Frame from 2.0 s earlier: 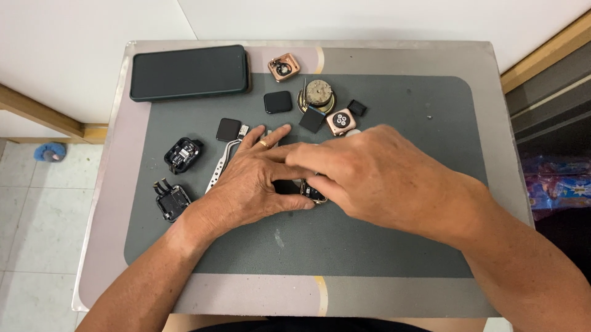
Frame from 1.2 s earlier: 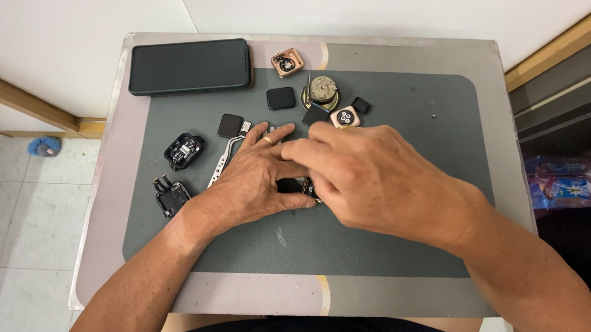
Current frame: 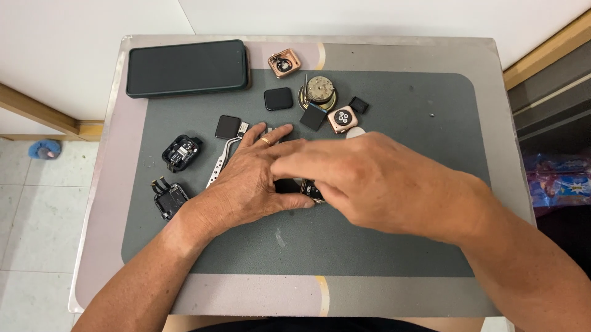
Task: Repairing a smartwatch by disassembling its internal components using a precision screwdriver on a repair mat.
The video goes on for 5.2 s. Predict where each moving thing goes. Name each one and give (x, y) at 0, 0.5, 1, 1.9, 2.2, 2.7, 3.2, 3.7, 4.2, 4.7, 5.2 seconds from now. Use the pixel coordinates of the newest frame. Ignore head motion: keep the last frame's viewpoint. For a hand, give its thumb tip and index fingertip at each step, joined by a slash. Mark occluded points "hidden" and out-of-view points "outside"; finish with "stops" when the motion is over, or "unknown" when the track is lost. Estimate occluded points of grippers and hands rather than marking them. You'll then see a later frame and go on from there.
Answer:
right hand: (317, 174)/(279, 169) (310, 169)/(295, 161) (321, 176)/(278, 165) (305, 173)/(289, 158) (311, 166)/(281, 154) (320, 172)/(289, 149) (307, 165)/(302, 160) (323, 175)/(284, 168) (315, 172)/(309, 179) (314, 168)/(310, 177) (324, 171)/(293, 178)

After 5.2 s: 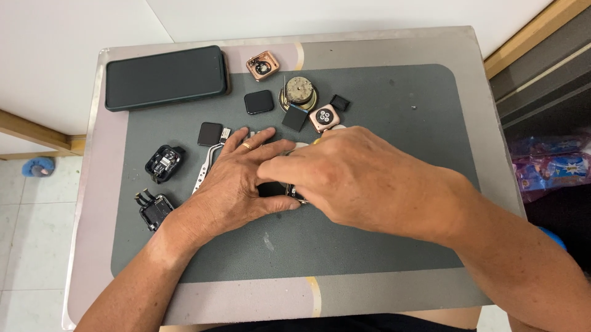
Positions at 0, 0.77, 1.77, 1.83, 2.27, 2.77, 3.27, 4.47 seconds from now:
right hand: (300, 173)/(270, 183) (290, 173)/(267, 174) (292, 169)/(304, 175) (289, 165)/(282, 164) (293, 175)/(273, 163) (303, 177)/(276, 180) (287, 171)/(277, 164) (300, 173)/(267, 171)

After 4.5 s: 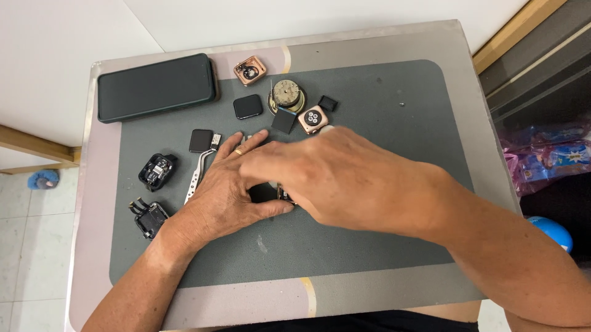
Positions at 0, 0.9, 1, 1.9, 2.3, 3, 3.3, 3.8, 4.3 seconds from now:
left hand: (288, 210)/(293, 167) (289, 212)/(289, 154) (289, 210)/(295, 176) (289, 211)/(292, 167) (290, 209)/(292, 161) (289, 210)/(291, 174) (289, 208)/(294, 174) (288, 207)/(290, 171) (288, 209)/(291, 177)
right hand: (285, 176)/(253, 175) (295, 182)/(261, 195) (278, 170)/(283, 177) (288, 181)/(248, 186) (281, 183)/(263, 193) (278, 173)/(256, 178) (280, 177)/(282, 186) (271, 173)/(272, 179) (280, 168)/(251, 170)

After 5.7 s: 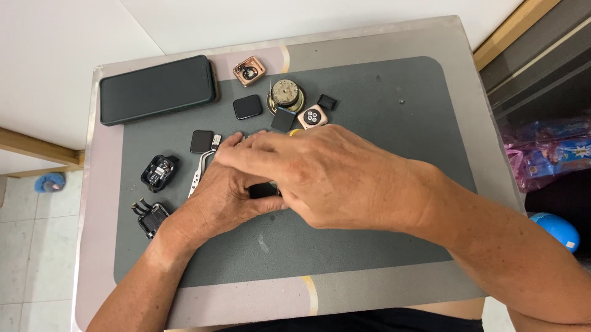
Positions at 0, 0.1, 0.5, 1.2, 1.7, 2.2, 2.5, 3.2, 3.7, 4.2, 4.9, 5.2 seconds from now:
right hand: (280, 180)/(227, 157) (283, 179)/(235, 169) (282, 170)/(243, 172) (253, 174)/(260, 166) (274, 187)/(220, 159) (281, 177)/(238, 177) (275, 172)/(273, 181) (267, 174)/(287, 167) (280, 166)/(278, 159) (280, 174)/(298, 168) (282, 174)/(257, 180) (281, 180)/(237, 181)

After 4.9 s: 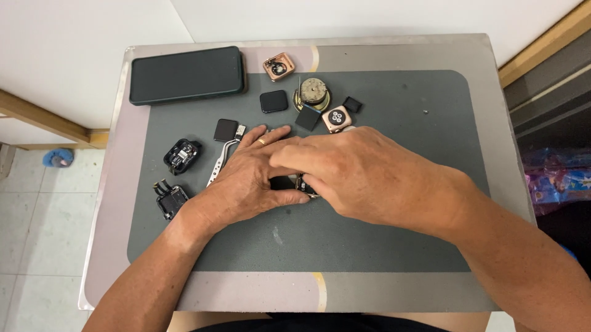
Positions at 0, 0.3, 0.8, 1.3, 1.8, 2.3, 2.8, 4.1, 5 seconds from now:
left hand: (306, 203)/(315, 177) (307, 202)/(316, 168) (305, 202)/(314, 174) (305, 202)/(313, 170) (305, 201)/(314, 169) (305, 202)/(314, 168) (304, 202)/(312, 173) (305, 202)/(316, 168) (311, 207)/(308, 143)
right hand: (311, 167)/(286, 170) (310, 173)/(268, 169) (294, 169)/(281, 155) (303, 170)/(268, 157) (311, 175)/(271, 164) (305, 175)/(267, 164) (299, 167)/(281, 155) (316, 173)/(278, 169) (319, 166)/(267, 143)

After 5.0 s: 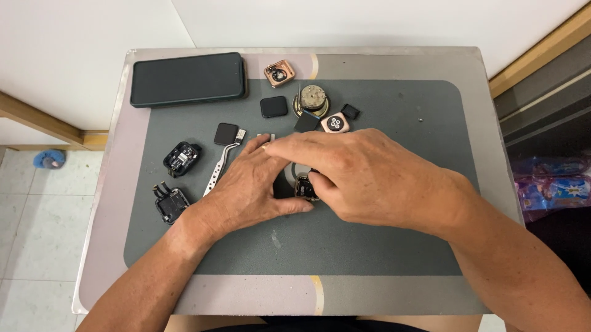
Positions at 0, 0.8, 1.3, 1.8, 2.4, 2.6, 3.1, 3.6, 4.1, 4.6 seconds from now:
left hand: (310, 209)/(308, 147) (305, 205)/(310, 176) (303, 206)/(313, 175) (302, 205)/(310, 180) (303, 206)/(311, 174) (307, 207)/(310, 174) (303, 204)/(309, 178) (303, 205)/(311, 176) (303, 206)/(312, 175) (301, 208)/(306, 182)
right hand: (320, 169)/(270, 146) (309, 171)/(265, 155) (308, 177)/(265, 163) (304, 168)/(280, 162) (307, 170)/(280, 153) (309, 219)/(273, 122) (309, 155)/(295, 156) (310, 157)/(287, 152) (315, 166)/(282, 143) (300, 173)/(280, 160)

